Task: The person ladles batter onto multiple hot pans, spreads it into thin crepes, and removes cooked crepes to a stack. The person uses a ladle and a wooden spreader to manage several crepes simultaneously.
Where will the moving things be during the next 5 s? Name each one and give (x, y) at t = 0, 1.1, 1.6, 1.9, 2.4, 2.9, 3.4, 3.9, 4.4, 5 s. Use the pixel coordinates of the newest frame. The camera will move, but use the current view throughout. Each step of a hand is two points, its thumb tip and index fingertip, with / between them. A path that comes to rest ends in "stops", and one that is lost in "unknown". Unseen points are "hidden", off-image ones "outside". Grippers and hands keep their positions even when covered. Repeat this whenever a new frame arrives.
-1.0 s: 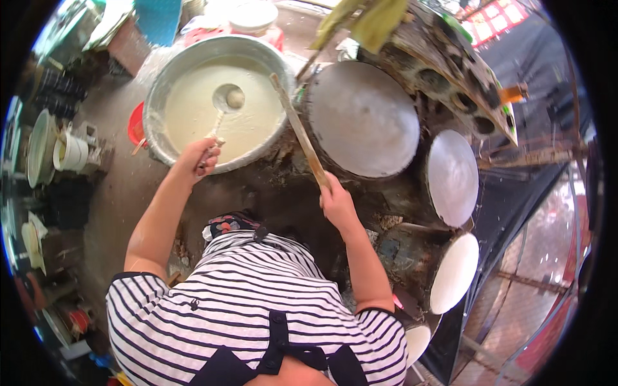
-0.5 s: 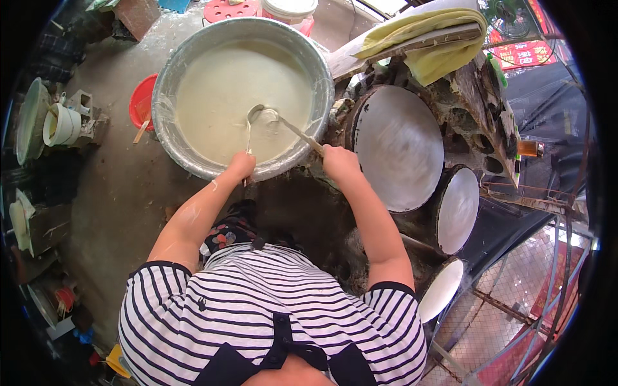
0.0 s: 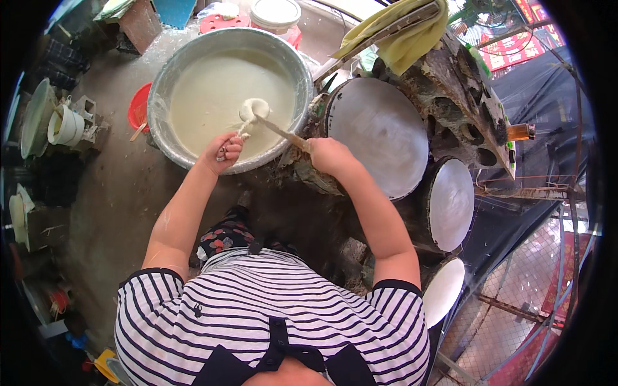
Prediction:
long-handled metal ladle: (244, 125) (419, 139) (477, 231) (463, 214) (463, 202) (474, 183) (476, 184) (472, 177) stops
flat wooden spreader stick: (285, 133) (432, 208) (439, 252) (441, 245) (443, 237) (451, 230) (453, 222) (454, 210) (454, 204) (449, 192)
left hand: (235, 132)/(236, 137) (381, 145)/(384, 161) (468, 234)/(462, 235) (445, 223)/(445, 216) (445, 208)/(447, 200) (453, 198)/(453, 191) (456, 206)/(452, 204) (451, 201)/(446, 201) stops
right hand: (317, 154)/(313, 152) (410, 225)/(410, 220) (427, 259)/(426, 256) (429, 253)/(429, 251) (429, 244)/(434, 242) (439, 240)/(443, 235) (438, 234)/(441, 231) (444, 222)/(445, 219) (448, 217)/(447, 214) (440, 218)/(442, 210)

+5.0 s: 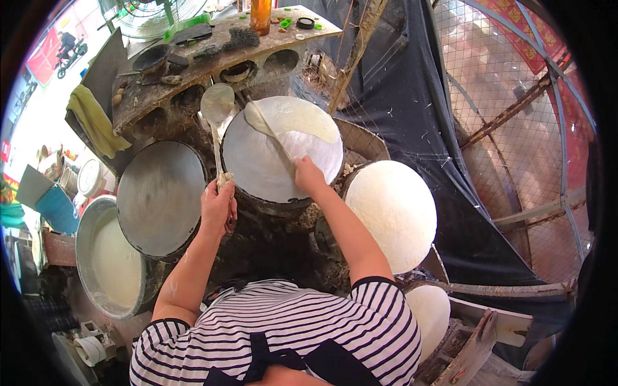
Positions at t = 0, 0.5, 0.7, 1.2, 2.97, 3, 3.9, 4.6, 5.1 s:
long-handled metal ladle: (215, 135) (201, 144) (196, 144) (184, 158) (195, 178) (196, 179) (236, 190) (238, 185) (222, 168)
flat wooden spreader stick: (277, 143) (280, 146) (291, 146) (289, 133) (234, 200) (238, 200) (274, 223) (320, 194) (321, 185)
left hand: (232, 182)/(231, 187) (221, 188)/(220, 194) (214, 190)/(215, 195) (205, 199)/(207, 206) (194, 224)/(196, 226) (195, 225)/(197, 227) (237, 232)/(236, 238) (241, 226)/(242, 231) (220, 209)/(221, 215)
right hand: (299, 170)/(296, 161) (309, 163)/(302, 159) (319, 158)/(311, 152) (319, 142)/(309, 137) (237, 216)/(233, 223) (236, 214)/(233, 222) (278, 231)/(273, 245) (322, 210)/(321, 215) (322, 211)/(328, 200)

